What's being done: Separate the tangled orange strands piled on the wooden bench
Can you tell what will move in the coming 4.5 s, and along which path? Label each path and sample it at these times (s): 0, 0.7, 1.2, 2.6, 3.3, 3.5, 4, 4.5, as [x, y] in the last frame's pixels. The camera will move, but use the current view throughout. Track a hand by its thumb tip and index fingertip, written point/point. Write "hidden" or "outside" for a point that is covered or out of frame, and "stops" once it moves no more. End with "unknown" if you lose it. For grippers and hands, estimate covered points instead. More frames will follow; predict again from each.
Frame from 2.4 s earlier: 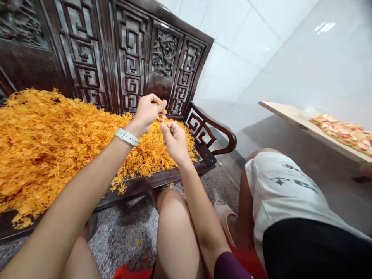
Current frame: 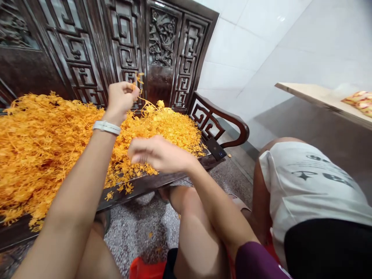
tangled orange strand cluster: [141, 93] [140, 86] [170, 112] [169, 112] [167, 125] [166, 123] [165, 118] [141, 95]
left hand: [143, 86]/[137, 88] [145, 74]/[138, 81] unknown
right hand: [134, 155]/[139, 160] [165, 110]/[169, 115] [177, 106]/[175, 116] [184, 106]/[177, 117] [172, 102]/[169, 122] [170, 103]/[167, 122] [181, 99]/[178, 122] [184, 104]/[178, 111]

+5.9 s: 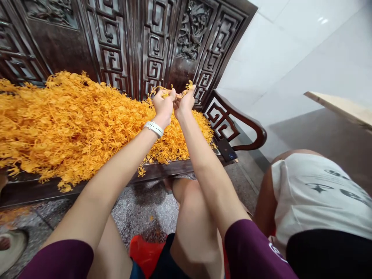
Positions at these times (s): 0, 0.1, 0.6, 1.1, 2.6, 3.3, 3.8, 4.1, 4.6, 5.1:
tangled orange strand cluster: [170, 92] [166, 93] [162, 96] [148, 82] [170, 96] [173, 103] [156, 85] [134, 68] [155, 79] [169, 108]
left hand: [174, 88]/[172, 93] [167, 86]/[165, 89] [156, 81]/[154, 83] [155, 69]/[150, 72] [166, 100]/[164, 91] [168, 103]/[171, 99] [145, 75]/[142, 79] [137, 70]/[137, 76] [161, 87]/[155, 89] [158, 126]/[160, 123]
right hand: [193, 82]/[179, 92] [189, 85]/[175, 97] [174, 95]/[166, 108] unknown

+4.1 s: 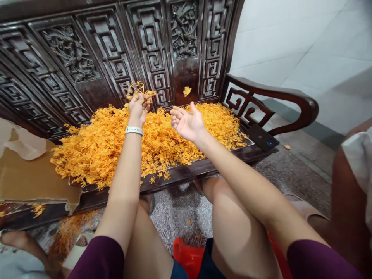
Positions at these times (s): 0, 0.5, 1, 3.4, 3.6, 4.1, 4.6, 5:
tangled orange strand cluster: [139, 91] [155, 93] [175, 113] [164, 110] [164, 108] [150, 106] [160, 116] [164, 103]
left hand: [142, 91]/[143, 95] [161, 98]/[157, 101] [167, 132]/[170, 128] unknown
right hand: [182, 99]/[173, 110] [180, 102]/[172, 114] [179, 101]/[176, 107] [172, 109]/[175, 113] [170, 116]/[175, 118] [166, 118]/[164, 122] [171, 108]/[175, 114] [170, 96]/[175, 106]

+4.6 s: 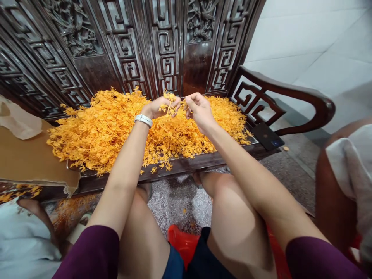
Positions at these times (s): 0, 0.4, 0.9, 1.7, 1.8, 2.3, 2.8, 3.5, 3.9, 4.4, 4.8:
tangled orange strand cluster: [170, 104] [176, 89] [160, 88] [187, 98] [186, 97] [189, 96] [183, 102] [181, 104] [173, 105] [192, 88] [196, 90]
left hand: [185, 98]/[174, 109] [186, 78]/[177, 90] [169, 77]/[165, 90] [195, 103]/[187, 108] [195, 101]/[186, 106] [196, 103]/[192, 104] [196, 91]/[186, 99] [191, 93]/[183, 102] [182, 82]/[179, 97] [188, 83]/[190, 83] [198, 83]/[196, 87]
right hand: [184, 95]/[187, 103] [186, 81]/[189, 93] [196, 81]/[189, 94] [193, 97]/[195, 102] [191, 96]/[193, 101] [196, 94]/[198, 98] [191, 89]/[196, 97] [189, 92]/[198, 99] [191, 83]/[198, 91] [213, 85]/[200, 97] [201, 86]/[203, 96]

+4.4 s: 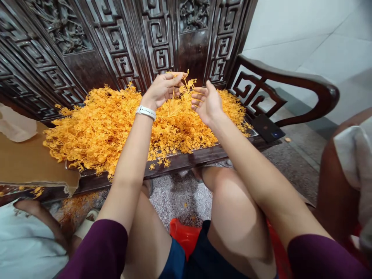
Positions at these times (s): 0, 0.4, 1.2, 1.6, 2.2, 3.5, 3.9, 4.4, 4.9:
tangled orange strand cluster: [186, 82] [190, 83] [191, 82] [194, 80] [195, 82] [162, 80] [175, 86] [181, 97] [178, 91]
left hand: [182, 76]/[185, 76] [192, 76]/[191, 80] [192, 89]/[188, 89] [193, 82]/[190, 88] [193, 84]/[191, 87] [160, 79]/[158, 80] [175, 84]/[172, 87] [185, 97]/[180, 93] [183, 87]/[177, 84]
right hand: [208, 77]/[195, 91] [195, 79]/[198, 90] [187, 82]/[193, 84] [192, 83]/[196, 86] [195, 83]/[200, 90] [206, 86]/[203, 90] [203, 97]/[206, 95] [182, 95]/[186, 102] [184, 96]/[188, 99]

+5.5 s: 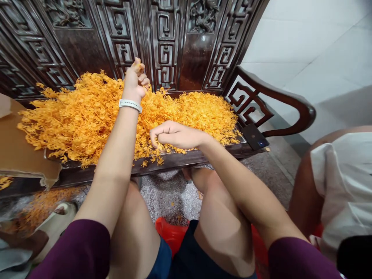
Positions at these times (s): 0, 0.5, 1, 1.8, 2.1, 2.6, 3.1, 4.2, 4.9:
tangled orange strand cluster: [149, 87] [153, 80] [186, 79] [210, 82] [192, 65] [194, 69] [168, 71] [188, 87] [178, 83]
left hand: [140, 59]/[139, 61] [125, 37]/[135, 39] [163, 28]/[176, 52] [199, 101]/[196, 99] [196, 77]/[191, 77] [201, 81]/[194, 84] [179, 72]/[173, 78] [182, 97]/[179, 97] [174, 95]/[170, 95]
right hand: [160, 140]/[162, 146] [182, 88]/[177, 101] [198, 86]/[201, 86] [206, 85]/[213, 81] [204, 83]/[210, 81] [194, 84]/[199, 94] [161, 120]/[169, 125] [187, 93]/[192, 100] [206, 80]/[198, 90]

